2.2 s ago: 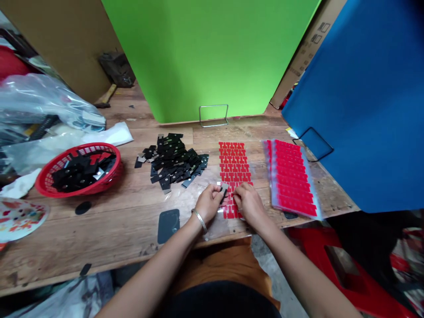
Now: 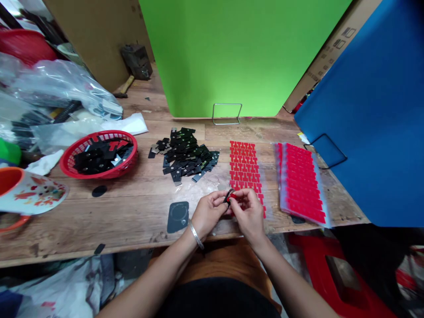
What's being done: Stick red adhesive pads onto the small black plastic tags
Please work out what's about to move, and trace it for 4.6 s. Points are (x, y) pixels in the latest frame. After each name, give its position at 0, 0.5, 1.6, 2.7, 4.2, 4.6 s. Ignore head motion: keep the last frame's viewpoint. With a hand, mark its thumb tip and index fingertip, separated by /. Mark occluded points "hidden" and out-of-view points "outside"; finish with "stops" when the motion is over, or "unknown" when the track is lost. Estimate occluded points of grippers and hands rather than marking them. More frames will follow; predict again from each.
small black plastic tag: hidden hidden hidden hidden (220, 199) (206, 192)
left hand: (234, 204)/(234, 194) (232, 200)/(230, 193) (237, 202)/(234, 196) (115, 156)/(107, 145) (218, 206)/(215, 192) (206, 197)/(208, 195)
right hand: (233, 199)/(236, 196) (235, 203)/(231, 198) (238, 194)/(245, 186) (236, 196)/(230, 201) (229, 202)/(230, 200) (220, 214)/(213, 205)

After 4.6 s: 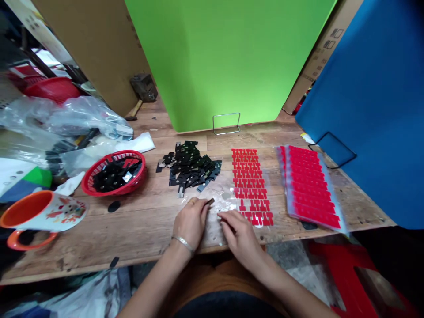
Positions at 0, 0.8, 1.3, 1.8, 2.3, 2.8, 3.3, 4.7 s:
small black plastic tag: (209, 202) (216, 202) (247, 196) (246, 196) (245, 197) (238, 203) stops
red adhesive pad: hidden hidden hidden hidden (268, 195) (245, 203) (241, 204) (239, 204)
left hand: (210, 207)/(211, 205) (219, 207)/(218, 206) (251, 198)/(248, 199) (251, 200)/(247, 199) (251, 205)/(249, 199) (245, 214)/(242, 202) (243, 215)/(241, 204) (244, 209)/(244, 204)
right hand: (224, 224)/(217, 215) (257, 202)/(253, 201) (261, 201)/(260, 202) (261, 201)/(258, 203) (269, 197)/(269, 197) (244, 205)/(249, 203) (240, 206)/(245, 204) (248, 201)/(245, 201)

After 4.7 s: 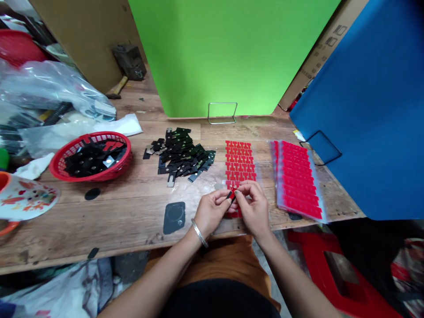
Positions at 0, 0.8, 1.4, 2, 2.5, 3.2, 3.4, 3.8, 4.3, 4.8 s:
small black plastic tag: (230, 195) (231, 201) (168, 174) hidden hidden hidden hidden hidden hidden hidden
small black plastic tag: hidden hidden hidden hidden hidden (204, 197) (206, 203) (204, 197) (220, 198) (224, 187)
red adhesive pad: (233, 194) (234, 200) (171, 172) hidden hidden hidden hidden hidden hidden hidden
left hand: (238, 199)/(237, 194) (237, 207)/(238, 200) (168, 178)/(170, 174) (171, 180)/(163, 178) unknown
right hand: (242, 192)/(239, 192) (238, 196)/(236, 200) (229, 198)/(228, 200) (221, 204)/(221, 210) (219, 207)/(217, 199) (219, 216)/(213, 203) (218, 214)/(209, 197) (238, 203)/(232, 193) (233, 207)/(231, 209) (231, 207)/(228, 211)

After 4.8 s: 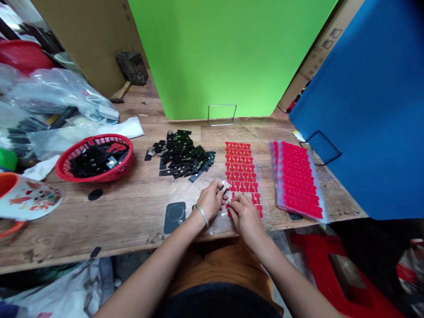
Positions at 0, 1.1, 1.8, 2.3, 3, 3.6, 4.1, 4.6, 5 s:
small black plastic tag: (224, 187) (226, 195) (222, 194) (222, 195) (220, 196) (220, 195) (219, 195) (218, 196) (218, 201)
red adhesive pad: hidden (232, 199) (225, 199) (225, 199) (222, 200) (222, 195) (222, 194) (220, 194) (222, 199)
left hand: (224, 192)/(225, 191) (229, 202)/(229, 195) (226, 204)/(228, 196) (226, 203)/(228, 193) (226, 203)/(227, 194) (225, 199)/(225, 195) (225, 198)/(226, 194) (222, 201)/(222, 196) (223, 204)/(224, 200)
right hand: (231, 207)/(228, 211) (232, 199)/(237, 198) (227, 201)/(230, 199) (227, 201)/(229, 199) (227, 202)/(225, 201) (231, 194)/(228, 194) (229, 192)/(229, 194) (224, 194)/(231, 186) (228, 190)/(224, 201)

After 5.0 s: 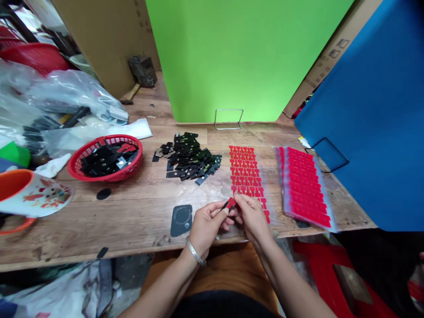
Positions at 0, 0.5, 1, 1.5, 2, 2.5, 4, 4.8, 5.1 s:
small black plastic tag: hidden hidden hidden (210, 205) (211, 207) (209, 200) (238, 202) (234, 208) (233, 208)
red adhesive pad: hidden hidden hidden hidden hidden hidden (252, 208) (239, 209) (239, 209)
right hand: (238, 194)/(233, 205) (241, 201)/(234, 205) (235, 207)/(229, 213) (220, 211)/(213, 198) (221, 215)/(212, 202) (243, 206)/(238, 197) (257, 212)/(256, 214) (238, 212)/(242, 208) (238, 211)/(240, 208)

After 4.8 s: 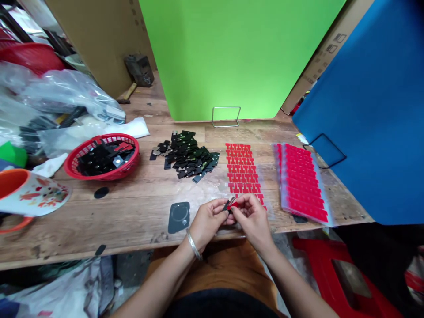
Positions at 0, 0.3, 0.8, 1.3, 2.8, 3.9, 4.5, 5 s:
small black plastic tag: hidden hidden hidden hidden hidden hidden (212, 195) (217, 203)
left hand: (236, 213)/(233, 203) (236, 213)/(235, 204) (236, 212)/(236, 203) (233, 208)/(232, 202) (233, 208)/(234, 203) (177, 175)/(175, 171) (207, 199)/(207, 204) (219, 208)/(219, 206)
right hand: (234, 208)/(237, 204) (234, 207)/(236, 204) (235, 208)/(236, 205) (234, 208)/(234, 206) (235, 201)/(244, 187) (223, 213)/(221, 218) (228, 205)/(226, 192) (237, 207)/(231, 201)

